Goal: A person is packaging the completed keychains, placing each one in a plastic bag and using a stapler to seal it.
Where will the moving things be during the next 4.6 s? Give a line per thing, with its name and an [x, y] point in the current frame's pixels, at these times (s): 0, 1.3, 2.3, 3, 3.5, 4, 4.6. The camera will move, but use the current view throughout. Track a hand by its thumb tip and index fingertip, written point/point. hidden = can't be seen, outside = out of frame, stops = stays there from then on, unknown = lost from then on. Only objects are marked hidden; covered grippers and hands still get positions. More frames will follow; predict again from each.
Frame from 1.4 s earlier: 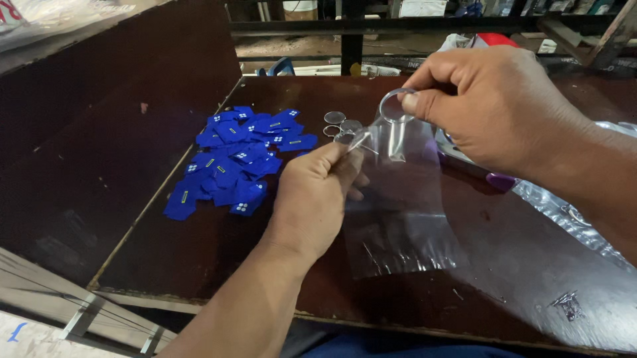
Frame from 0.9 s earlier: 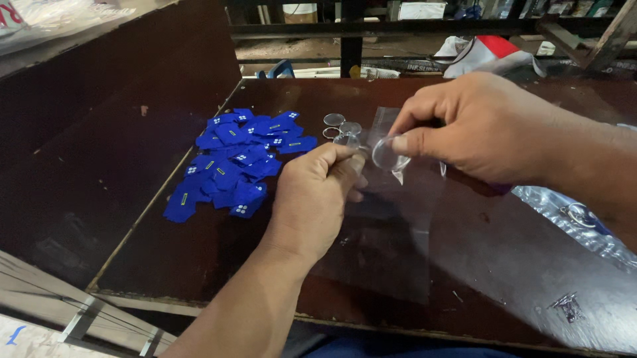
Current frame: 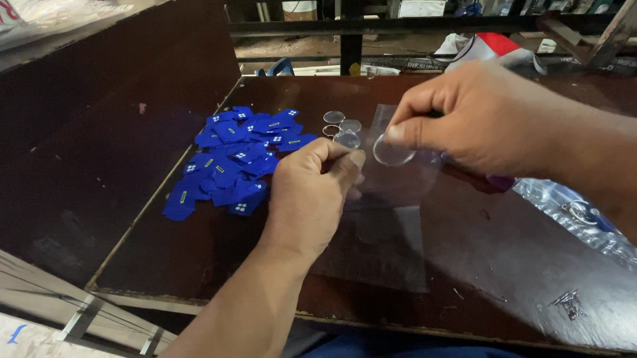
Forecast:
clear plastic bag: [383, 214] [382, 213] [375, 200] [369, 258] [381, 247] [381, 239] [408, 230]
clear round keychain with metal ring: [393, 149] [394, 161] [360, 160] [375, 210] [399, 179] [390, 184] [377, 181]
left hand: [362, 157]/[362, 168] [363, 152]/[366, 170] [352, 149]/[347, 147] [363, 164]/[372, 167] [393, 182]/[391, 185] [371, 161]/[361, 194] [374, 154]/[378, 162]
right hand: [392, 133]/[393, 156] [379, 134]/[392, 166] [426, 126]/[416, 93] [384, 207]/[382, 207] [407, 178]/[402, 162] [410, 179]/[407, 145] [421, 153]/[414, 138]

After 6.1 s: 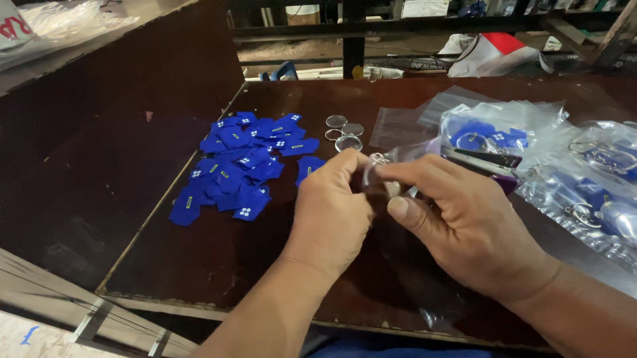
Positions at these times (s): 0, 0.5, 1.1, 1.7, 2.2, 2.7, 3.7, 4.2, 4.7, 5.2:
clear plastic bag: [418, 239] [422, 245] [421, 241] [395, 183] [406, 175] [392, 172] [375, 201] [373, 202] [373, 196] [364, 190]
clear round keychain with metal ring: [378, 171] [401, 168] [411, 187] [423, 163] [419, 211] [404, 225] [392, 243] [386, 221] [387, 222] [380, 223]
left hand: [392, 190]/[382, 188] [387, 179]/[400, 180] [382, 176]/[391, 177] [381, 117]/[391, 132] [358, 108]/[373, 115] [357, 153]/[363, 154] [359, 188]/[366, 193] [335, 201]/[361, 178] [338, 187]/[357, 167] [336, 177]/[349, 184]
right hand: [393, 205]/[379, 172] [403, 193]/[406, 175] [418, 179]/[413, 171] [441, 80]/[430, 82] [435, 106]/[435, 106] [416, 139]/[412, 133] [401, 193]/[383, 196] [361, 133]/[346, 120] [374, 149]/[373, 144] [367, 159]/[377, 148]

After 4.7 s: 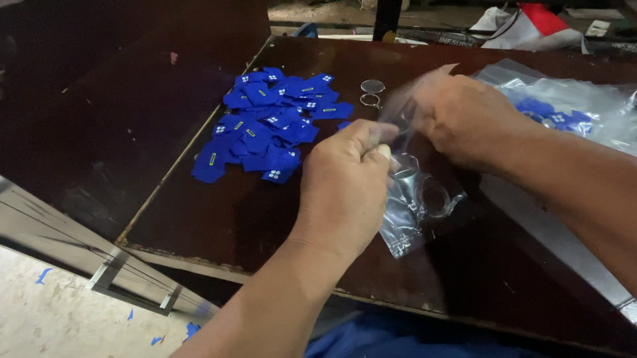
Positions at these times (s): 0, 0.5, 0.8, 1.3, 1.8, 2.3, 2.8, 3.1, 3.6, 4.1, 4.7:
clear plastic bag: [418, 167] [409, 159] [402, 158] [424, 156] [438, 175] [438, 171] [440, 183] [440, 182] [441, 175] [443, 169] [447, 174]
clear round keychain with metal ring: [430, 197] [423, 198] [416, 202] [432, 203] [446, 217] stops
clear plastic disc: hidden hidden hidden [463, 132] [489, 124] [494, 122] [509, 54] [458, 84] [476, 71] [495, 59] [506, 55]
left hand: [380, 154]/[402, 133] [379, 142]/[392, 151] [369, 142]/[376, 128] [392, 123]/[398, 121] [386, 117]/[393, 120] [386, 125]/[393, 127] [398, 125]/[400, 141] [406, 122]/[399, 152] [403, 109]/[410, 115] [421, 111]/[423, 129] [426, 118]/[434, 135]
right hand: [413, 118]/[412, 113] [405, 128]/[416, 118] [413, 141]/[421, 121] [468, 134]/[468, 131] [486, 121]/[491, 120] [488, 118]/[490, 117] [512, 58]/[503, 60] [460, 81]/[453, 91] [474, 73]/[472, 88] [492, 63]/[485, 73] [506, 59]/[498, 67]

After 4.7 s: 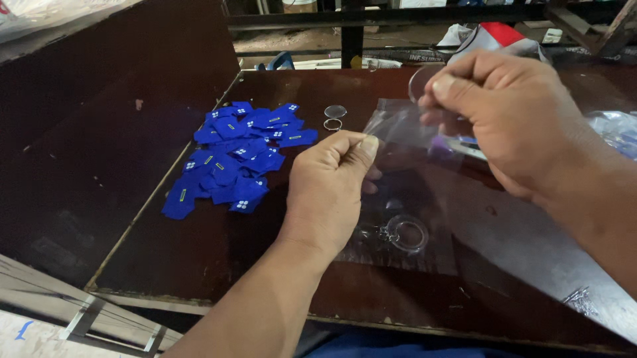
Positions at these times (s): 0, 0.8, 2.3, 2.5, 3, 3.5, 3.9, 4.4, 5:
clear plastic bag: [400, 191] [398, 191] [461, 201] [465, 209] [470, 237] [460, 235] [418, 141] [443, 158] [425, 188]
clear round keychain with metal ring: [404, 234] [403, 233] [411, 193] [413, 197] [401, 198] [389, 199] [379, 199] [405, 204] [399, 214]
clear plastic disc: [427, 85] [418, 103] [436, 213] [438, 213] [441, 214] [445, 214] [417, 193] [450, 214] [438, 223]
left hand: [375, 142]/[384, 156] [372, 141]/[377, 155] [422, 166]/[402, 141] [469, 238]/[407, 204] [454, 223]/[426, 199] [427, 236]/[416, 238] [361, 137]/[372, 168] [401, 165]/[404, 178] [243, 165]/[218, 165]
right hand: [435, 85]/[430, 92] [425, 92]/[420, 111] [443, 104]/[445, 95] [459, 103]/[450, 100] [490, 133]/[478, 136] [532, 117]/[493, 127] [504, 180]/[459, 115] [458, 130]/[452, 133] [450, 145]/[438, 154]

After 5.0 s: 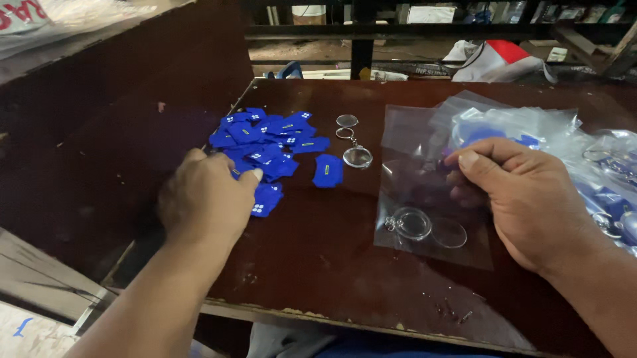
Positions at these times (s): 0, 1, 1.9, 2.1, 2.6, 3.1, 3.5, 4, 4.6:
clear plastic bag: [436, 199] [437, 196] [434, 203] [437, 206] [446, 218] [442, 213] [426, 212] [416, 211] [410, 212]
clear round keychain with metal ring: [409, 224] [409, 224] [409, 226] [407, 230] [418, 241] [420, 253] [400, 252] [392, 253] [386, 251]
clear plastic disc: [448, 234] [448, 234] [452, 241] [447, 242] [460, 246] [449, 250] [441, 253] [433, 256] [426, 257]
blue shirt-shaped tag: hidden hidden [349, 112] [420, 144] [433, 163] [432, 166] [454, 151] [479, 143] [477, 133]
left hand: [257, 170]/[232, 169] [230, 159]/[226, 174] [342, 141]/[344, 133] [395, 160]/[405, 163] [413, 190]/[426, 182] [407, 163]/[408, 172] [392, 161]/[394, 163] [387, 159]/[390, 169] [384, 160]/[387, 171]
right hand: [461, 157]/[449, 166] [464, 160]/[451, 163] [464, 161]/[455, 162] [451, 175]/[450, 168] [447, 170]/[428, 177] [449, 162]/[435, 165] [471, 155]/[459, 147] [483, 147]/[494, 142] [487, 147]/[489, 143]

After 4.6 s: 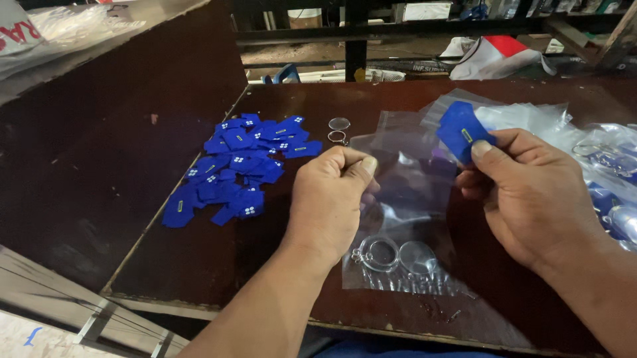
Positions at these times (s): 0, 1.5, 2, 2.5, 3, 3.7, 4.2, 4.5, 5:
clear plastic bag: [400, 214] [405, 215] [403, 218] [405, 220] [405, 221] [405, 221] [406, 220] [403, 219] [409, 189]
clear round keychain with metal ring: [377, 254] [377, 253] [377, 253] [378, 255] [377, 254] [377, 254] [376, 255] [375, 255] [389, 241]
clear plastic disc: [417, 258] [417, 258] [417, 259] [418, 262] [417, 260] [417, 261] [417, 260] [415, 259] [429, 249]
blue shirt-shaped tag: [465, 133] [428, 97] [412, 114] [417, 119] [430, 140] [423, 145] [424, 153] [413, 176] [432, 149]
left hand: [372, 163]/[376, 174] [376, 158]/[376, 182] [377, 162]/[379, 178] [381, 167]/[382, 183] [382, 164]/[383, 180] [381, 167]/[382, 179] [380, 163]/[382, 178] [377, 163]/[379, 179] [397, 168]/[388, 172]
right hand: [475, 147]/[476, 143] [441, 125]/[439, 129] [441, 124]/[429, 114] [441, 104]/[425, 99] [426, 122]/[429, 141] [453, 117]/[431, 89] [458, 122]/[434, 100] [429, 162]/[415, 176] [448, 128]/[441, 98]

